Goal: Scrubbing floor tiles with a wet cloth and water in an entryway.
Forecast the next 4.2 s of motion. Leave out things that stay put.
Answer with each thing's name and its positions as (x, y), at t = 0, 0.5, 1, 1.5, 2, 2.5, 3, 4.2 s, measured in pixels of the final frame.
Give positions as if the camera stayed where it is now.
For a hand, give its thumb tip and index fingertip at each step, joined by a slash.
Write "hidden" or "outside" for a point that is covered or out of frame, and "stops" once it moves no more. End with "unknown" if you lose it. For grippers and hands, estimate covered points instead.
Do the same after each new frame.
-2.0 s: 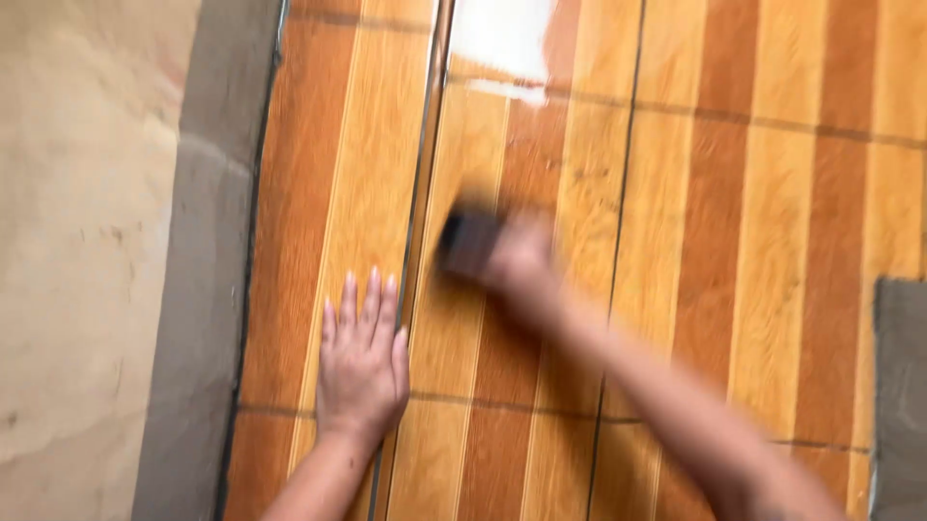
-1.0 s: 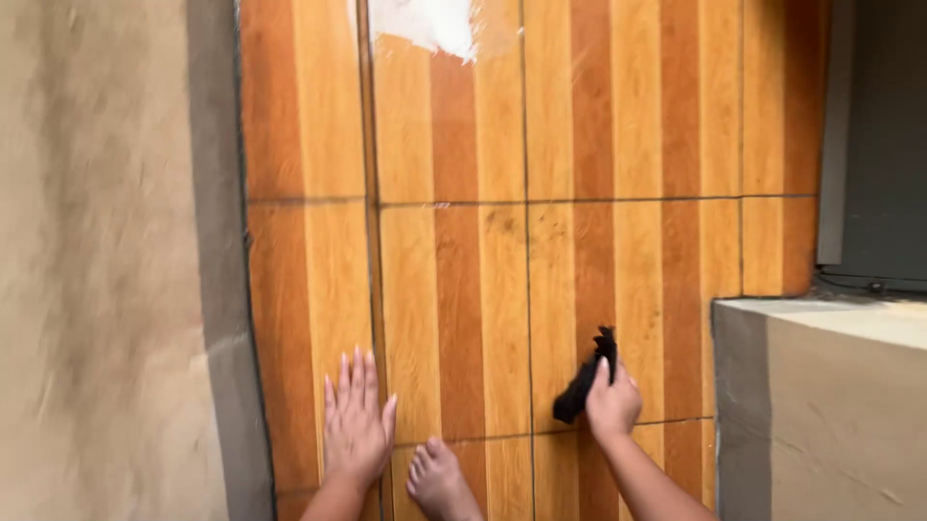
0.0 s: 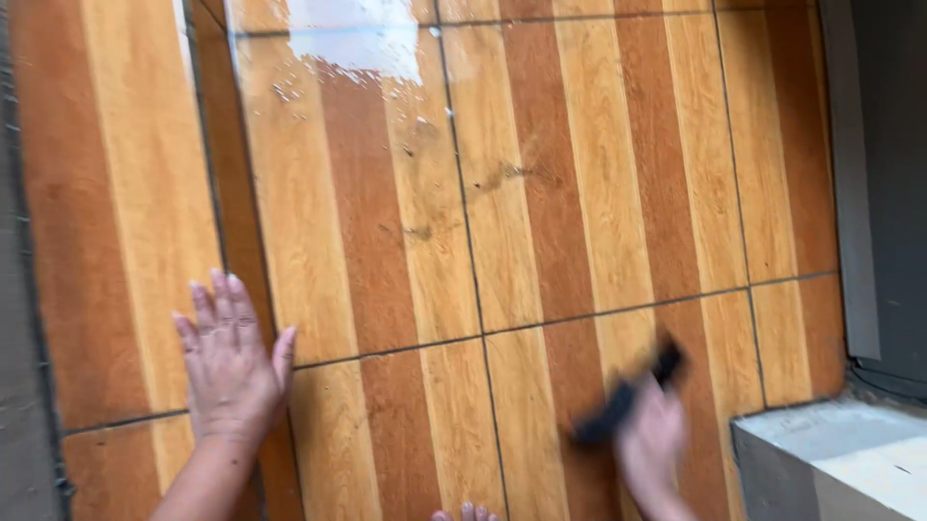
black cleaning cloth: (626, 397) (616, 367) (610, 296) (684, 358) (506, 386) (396, 369) outside (480, 345)
left hand: (295, 331)/(230, 280) (272, 337)/(209, 281) (308, 332)/(287, 274) (487, 340)/(494, 283) (334, 378)/(319, 323) (282, 473)/(249, 425) (255, 465)/(202, 416) (496, 495)/(476, 433)
right hand: (641, 386)/(635, 388) (587, 348)/(620, 343) (636, 310)/(622, 311) (636, 334)/(661, 323) (499, 413)/(481, 388) (418, 403)/(380, 391) outside (485, 382)/(457, 369)

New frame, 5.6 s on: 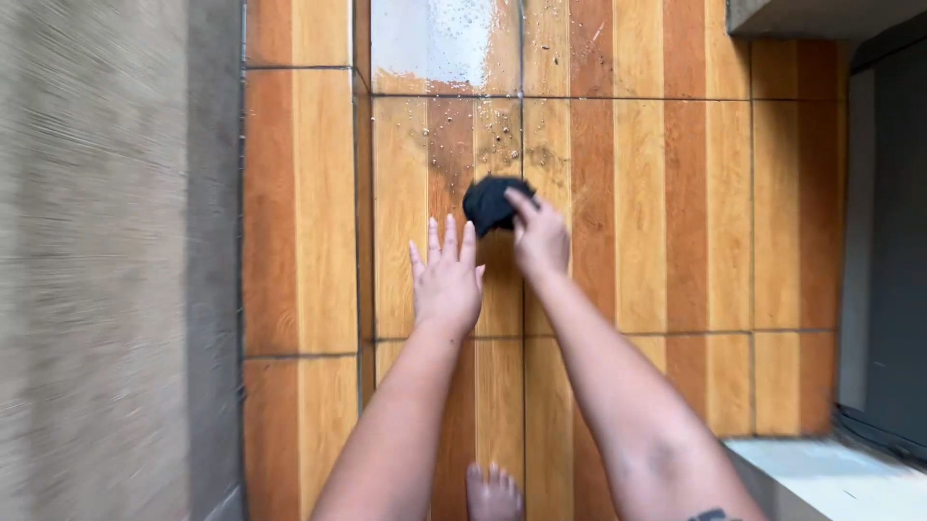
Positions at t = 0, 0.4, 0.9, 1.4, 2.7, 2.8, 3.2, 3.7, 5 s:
black cleaning cloth: (497, 204) (509, 239) (563, 216) (546, 178) (414, 225) (409, 203) (434, 40) (390, 152) hidden
left hand: (477, 267)/(461, 219) (493, 251)/(494, 242) (560, 228)/(557, 218) (546, 209)/(545, 183) (418, 264)/(389, 246) (416, 236)/(386, 218) (421, 81)/(403, 50) (376, 180)/(361, 161) unknown
right hand: (514, 216)/(504, 194) (507, 256)/(506, 234) (570, 225)/(569, 200) (560, 208)/(553, 179) (422, 250)/(391, 233) (412, 221)/(387, 203) (439, 66)/(420, 47) (388, 169)/(366, 167) unknown

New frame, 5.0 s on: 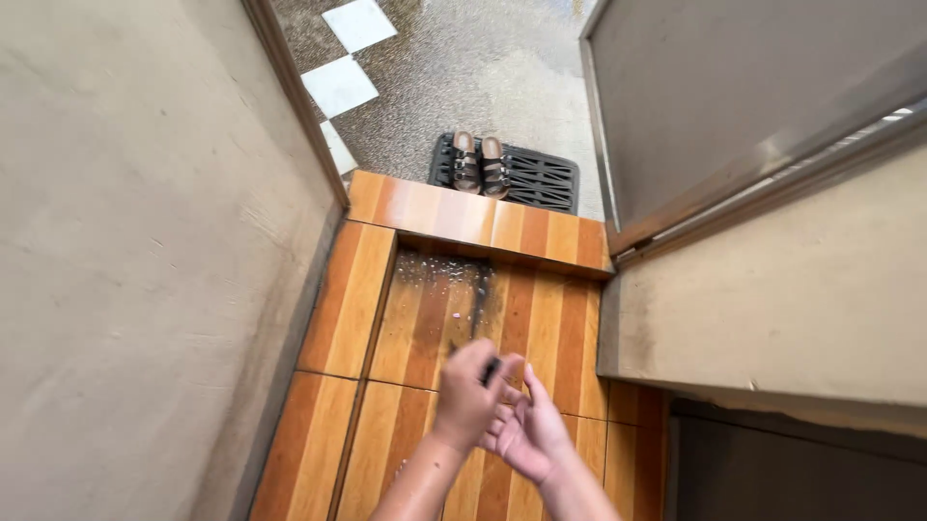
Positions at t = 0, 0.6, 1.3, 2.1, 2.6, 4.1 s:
black cleaning cloth: (491, 372) (491, 99) hidden hidden hidden (457, 338)
left hand: (513, 354)/(490, 368) (490, 46)/(483, 54) outside outside outside (431, 334)/(413, 323)
right hand: (526, 373)/(504, 371) (513, 78)/(477, 80) outside outside (368, 40)/(356, 34) (476, 313)/(479, 306)

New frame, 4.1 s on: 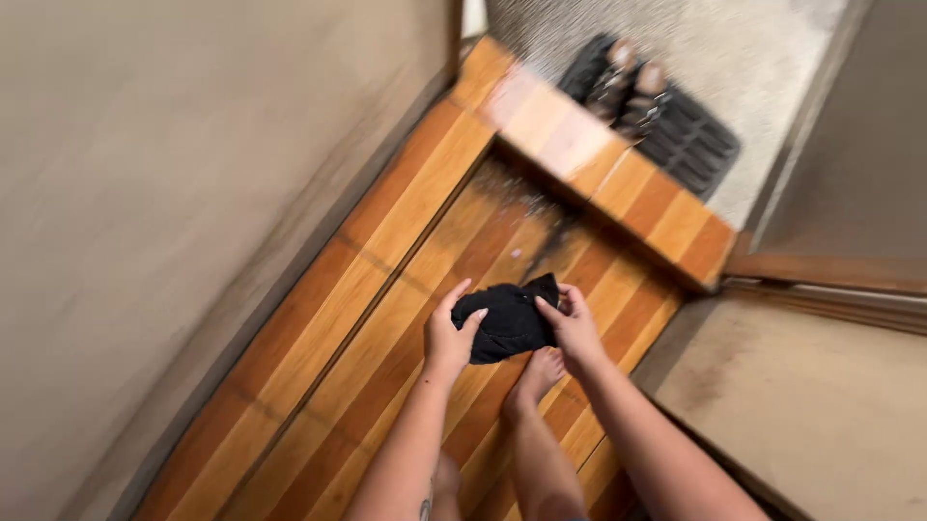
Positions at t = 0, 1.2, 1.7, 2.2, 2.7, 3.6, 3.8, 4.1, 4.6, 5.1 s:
black cleaning cloth: (507, 320) (444, 347) (449, 254) (459, 229) (483, 205) (494, 183) (494, 175) (518, 206) (542, 291) (539, 216)
left hand: (481, 307)/(466, 283) (423, 315)/(427, 308) (418, 249)/(414, 226) (418, 246)/(417, 223) (421, 247)/(418, 222) stops
right hand: (541, 299)/(548, 291) (439, 362)/(427, 347) (450, 269)/(434, 257) (448, 243)/(436, 229) (475, 209)/(465, 193) (479, 183)/(488, 163) (485, 180)/(487, 164) (531, 206)/(534, 194) (556, 281)/(552, 287) (517, 206)/(542, 212)

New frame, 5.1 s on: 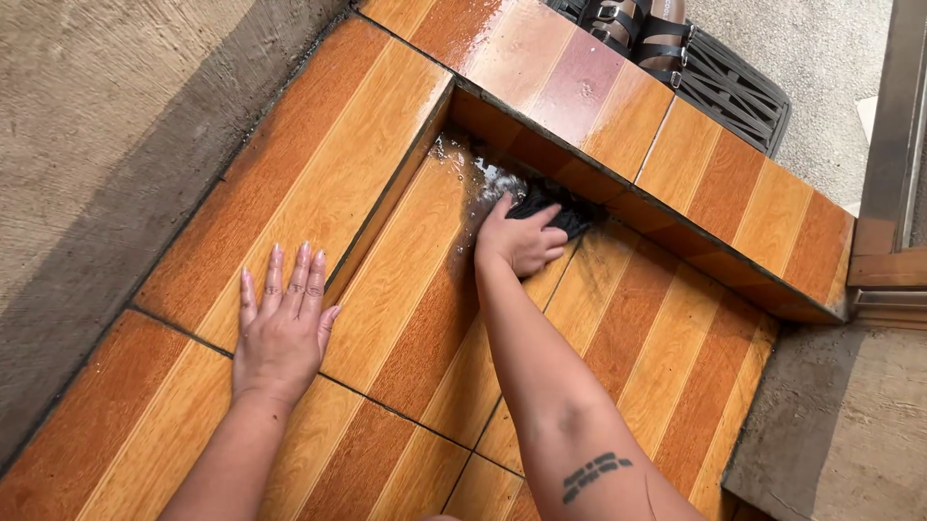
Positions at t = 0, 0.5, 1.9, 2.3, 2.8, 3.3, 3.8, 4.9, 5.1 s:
black cleaning cloth: (553, 213) (533, 202) (489, 192) (563, 196) (545, 189) hidden hidden hidden hidden
left hand: (337, 307)/(319, 253) (340, 306)/(320, 250) (460, 298)/(460, 245) (483, 291)/(474, 240) (491, 273)/(457, 218) unknown
right hand: (511, 199)/(556, 206) (528, 195)/(541, 175) (497, 198)/(505, 181) (547, 218)/(586, 191) (569, 203)/(567, 191) outside unknown

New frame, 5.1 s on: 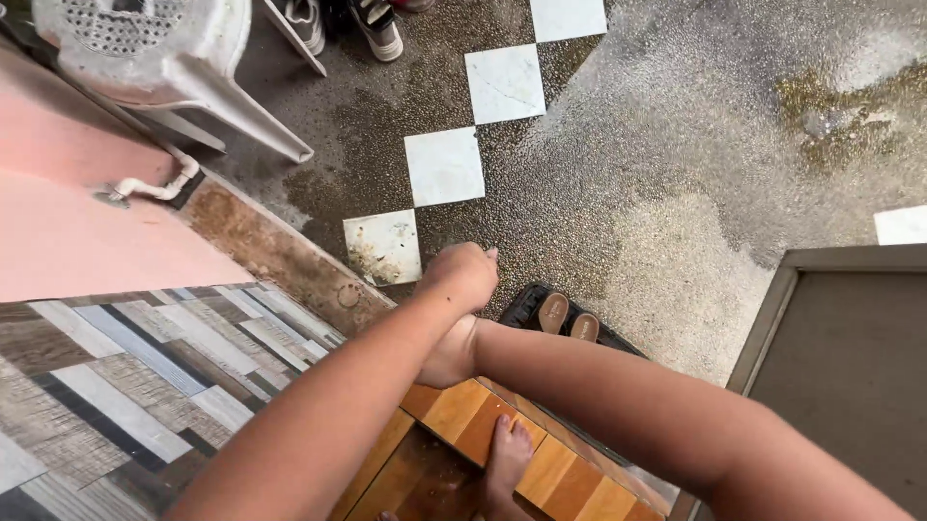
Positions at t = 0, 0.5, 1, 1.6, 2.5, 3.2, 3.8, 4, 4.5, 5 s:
black cleaning cloth: hidden (519, 281) (556, 261) (548, 310) (467, 335) outside outside outside outside outside
left hand: (497, 248)/(478, 268) (494, 276)/(505, 207) (601, 329)/(605, 313) (577, 227)/(556, 284) (466, 264)/(470, 293) outside outside outside outside (480, 516)/(479, 506)
right hand: (403, 372)/(380, 369) (536, 223)/(550, 236) (544, 234)/(516, 246) (518, 418)/(535, 397) (460, 418)/(448, 401) outside outside outside outside outside

